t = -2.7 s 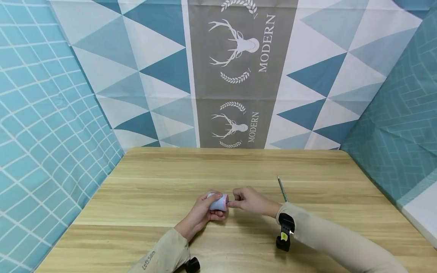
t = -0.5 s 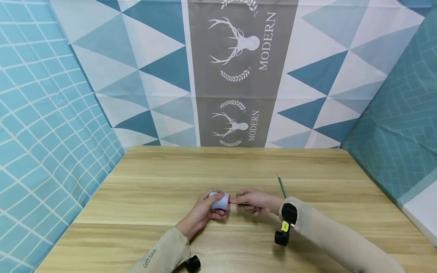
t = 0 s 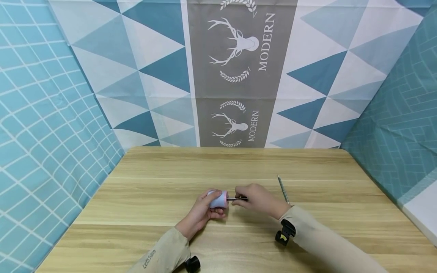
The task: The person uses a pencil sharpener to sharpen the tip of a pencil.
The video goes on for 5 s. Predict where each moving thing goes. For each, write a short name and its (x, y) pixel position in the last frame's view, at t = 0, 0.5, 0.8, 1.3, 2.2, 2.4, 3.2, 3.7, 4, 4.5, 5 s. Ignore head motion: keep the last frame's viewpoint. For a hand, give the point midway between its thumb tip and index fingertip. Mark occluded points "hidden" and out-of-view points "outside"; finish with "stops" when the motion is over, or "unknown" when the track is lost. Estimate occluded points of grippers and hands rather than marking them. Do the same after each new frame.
black pencil: (242, 199) (241, 201) (243, 203) (243, 204) (244, 203) (244, 200) (256, 185) (280, 174) (291, 175) (294, 183) (294, 187)
right hand: (232, 205) (231, 204) (233, 204) (232, 207) (236, 207) (240, 204) (253, 186) (275, 172) (287, 172) (291, 181) (289, 186)

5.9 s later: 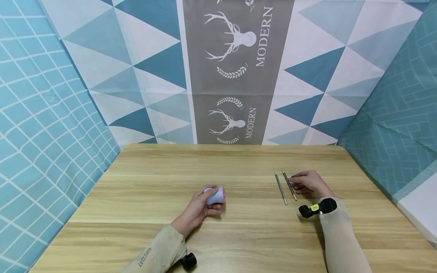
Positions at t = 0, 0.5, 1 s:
lavender pencil sharpener with pink end: (215, 195) (208, 188) (201, 179)
left hand: (214, 191) (204, 181) (196, 176)

